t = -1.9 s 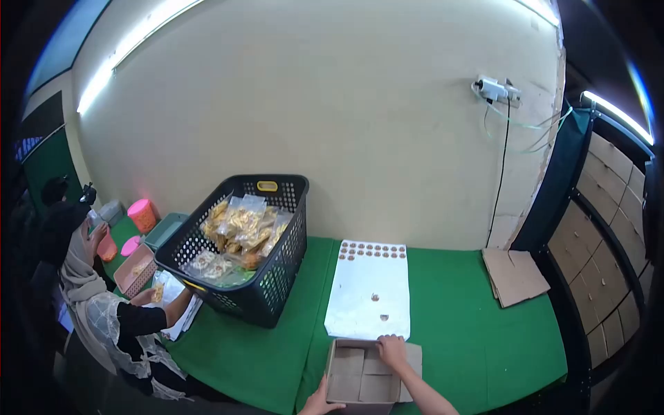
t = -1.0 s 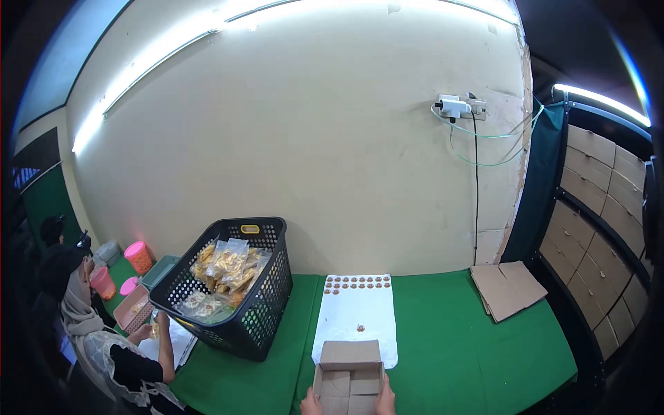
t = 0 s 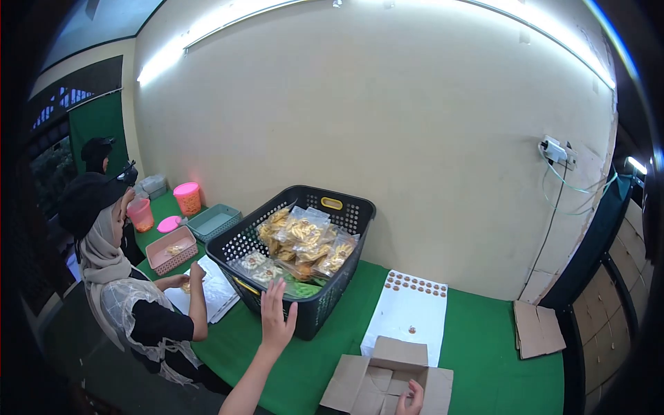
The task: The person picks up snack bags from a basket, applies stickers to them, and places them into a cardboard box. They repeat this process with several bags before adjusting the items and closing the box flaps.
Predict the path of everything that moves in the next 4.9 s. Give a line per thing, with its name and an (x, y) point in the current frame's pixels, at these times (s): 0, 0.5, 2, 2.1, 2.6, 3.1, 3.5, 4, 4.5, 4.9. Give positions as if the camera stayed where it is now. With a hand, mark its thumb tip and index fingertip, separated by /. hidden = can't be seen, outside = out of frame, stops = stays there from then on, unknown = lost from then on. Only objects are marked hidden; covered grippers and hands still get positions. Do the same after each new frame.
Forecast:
open cardboard box: (388, 386) (388, 386) (388, 386) (388, 386) (402, 385) stops
clear bag of yellow snack sticks: (309, 231) (309, 231) (313, 209) (339, 249) (414, 384) (424, 383) (447, 363) (425, 371) (433, 363) (434, 360)
left hand: (297, 305)/(284, 284) (286, 297)/(285, 288) (284, 299)/(286, 297) (284, 297)/(285, 295) (367, 397)/(357, 382) (375, 387)/(373, 363) (405, 379)/(397, 359) (424, 379)/(420, 382) (430, 374)/(424, 377) (435, 364)/(429, 363)
right hand: (407, 393)/(412, 384) (322, 262)/(319, 257) (319, 233)/(315, 232) (342, 273)/(338, 270) (418, 406)/(422, 402) (421, 402)/(420, 400) (444, 385)/(443, 384) (428, 377)/(429, 372) (441, 368)/(441, 364) (437, 366)/(446, 356)

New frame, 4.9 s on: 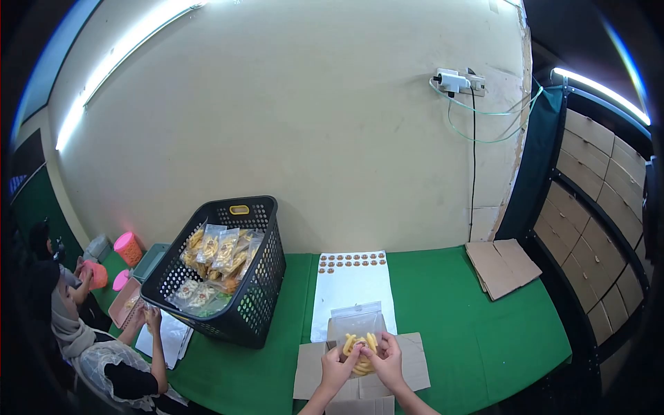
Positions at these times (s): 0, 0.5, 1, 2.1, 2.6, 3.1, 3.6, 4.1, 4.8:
clear bag of yellow snack sticks: (359, 342) (365, 345) (377, 350) (381, 360) (371, 358) (369, 367) (382, 378) (381, 377) (377, 372)
left hand: (359, 348)/(356, 347) (363, 356)/(361, 356) (373, 360)/(368, 356) (377, 360)/(376, 362) (365, 359)/(366, 357) (363, 370)/(365, 367) (377, 386)/(376, 381) (371, 381)/(370, 379) (374, 373)/(375, 371)
right hand: (365, 348)/(374, 335) (377, 345)/(382, 337) (379, 351)/(380, 352) (391, 354)/(389, 359) (374, 357)/(377, 358) (377, 364)/(374, 366) (390, 377)/(385, 379) (391, 376)/(386, 377) (384, 371)/(382, 374)

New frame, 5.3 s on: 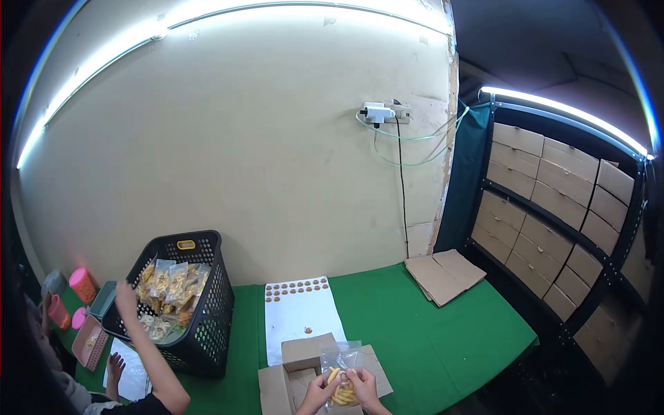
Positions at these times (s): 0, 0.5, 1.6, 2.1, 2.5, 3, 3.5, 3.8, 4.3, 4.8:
clear bag of yellow snack sticks: (341, 376) (340, 369) (326, 364) (314, 372) (277, 399) outside outside outside outside (292, 377)
left hand: (337, 378)/(340, 375) (337, 369)/(338, 367) (322, 369)/(323, 369) (300, 362)/(305, 363) (272, 384)/(273, 385) (234, 410)/(235, 413) (238, 414)/outside outside (301, 400)/(304, 402) (286, 359)/(288, 364)
right hand: (348, 371)/(346, 373) (345, 370)/(346, 371) (331, 367)/(329, 365) (314, 375)/(316, 369) (285, 382)/(291, 373) outside outside outside (306, 407)/(311, 401) (313, 386)/(321, 385)

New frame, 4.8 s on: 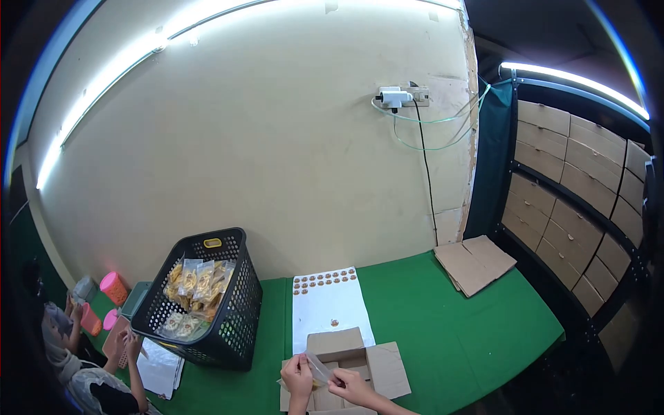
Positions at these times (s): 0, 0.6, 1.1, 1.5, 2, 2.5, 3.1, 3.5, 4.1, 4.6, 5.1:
clear bag of yellow snack sticks: (308, 373) (355, 361) (342, 363) (349, 384) (336, 391) (332, 392) (335, 394) (334, 390) (341, 394) stops
clear bag of yellow snack sticks: hidden hidden (205, 279) (205, 279) (205, 279) (205, 279) (205, 279) (205, 279) (205, 279) (203, 278) (204, 264)
left hand: (303, 356)/(306, 360) (361, 366)/(343, 350) (333, 372)/(342, 376) (333, 387)/(338, 402) (308, 389)/(298, 377) (307, 389)/(298, 377) (308, 390)/(299, 376) (288, 387)/(284, 374) (186, 341)/(188, 342) (189, 342)/(191, 343) (192, 344)/(195, 344)
right hand: (328, 383)/(336, 382) (375, 347)/(367, 347) (355, 375)/(355, 383) (349, 377)/(343, 385) (325, 390)/(337, 380) (322, 392)/(341, 373) (326, 397)/(321, 383) (319, 393)/(321, 382) (227, 317)/(232, 323) (197, 290)/(211, 286) (204, 276)/(207, 271)

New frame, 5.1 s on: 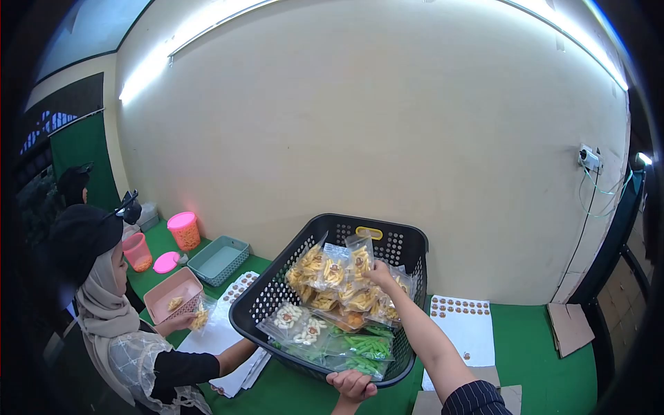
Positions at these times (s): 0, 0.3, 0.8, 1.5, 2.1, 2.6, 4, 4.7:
open cardboard box: (472, 403) (472, 403) (472, 403) (483, 411) outside stops
clear bag of yellow snack sticks: (360, 258) (392, 230) (486, 384) (498, 404) (521, 395) (518, 399) (519, 403) (514, 403)
left hand: (373, 382)/(369, 380) (372, 381)/(367, 380) (376, 382)/(369, 380) outside/(461, 412) (526, 399)/(518, 401) (525, 404)/(518, 405) (524, 406)/(517, 408) (517, 403)/(505, 410)
right hand: (363, 275)/(367, 270) (391, 255)/(398, 238) (483, 395)/(481, 391) outside/(496, 413) (527, 405)/(521, 398) (526, 404)/(521, 404) (529, 403)/(524, 404) (518, 413)/(518, 409)

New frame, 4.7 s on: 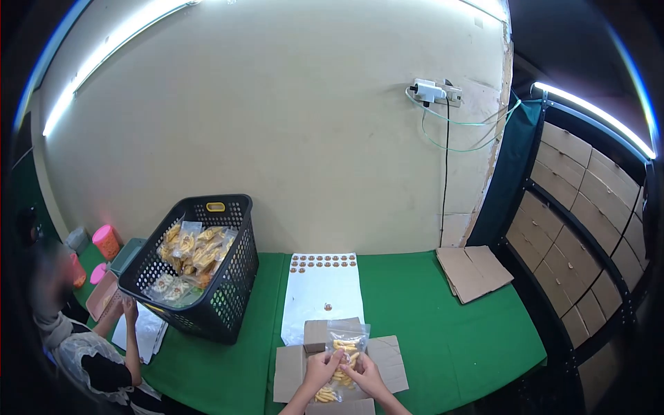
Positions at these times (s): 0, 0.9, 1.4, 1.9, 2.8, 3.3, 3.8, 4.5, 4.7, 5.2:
clear bag of yellow snack sticks: (347, 354) (365, 357) (365, 359) (362, 355) (348, 366) (333, 373) (335, 377) (258, 368) (244, 367) (281, 382)
left hand: (341, 353)/(339, 360) (362, 357)/(356, 362) (362, 358)/(352, 367) (360, 354)/(354, 364) (347, 368)/(343, 370) (317, 351)/(324, 358) (326, 365)/(329, 365) (265, 350)/(266, 353) (247, 347)/(250, 352) (280, 384)/(275, 374)
right hand: (344, 365)/(347, 361) (369, 354)/(365, 361) (368, 358)/(362, 356) (362, 365)/(362, 356) (353, 363)/(348, 364) (336, 372)/(333, 370) (342, 371)/(345, 365) (287, 377)/(297, 376) (270, 381)/(279, 382) (280, 374)/(282, 377)

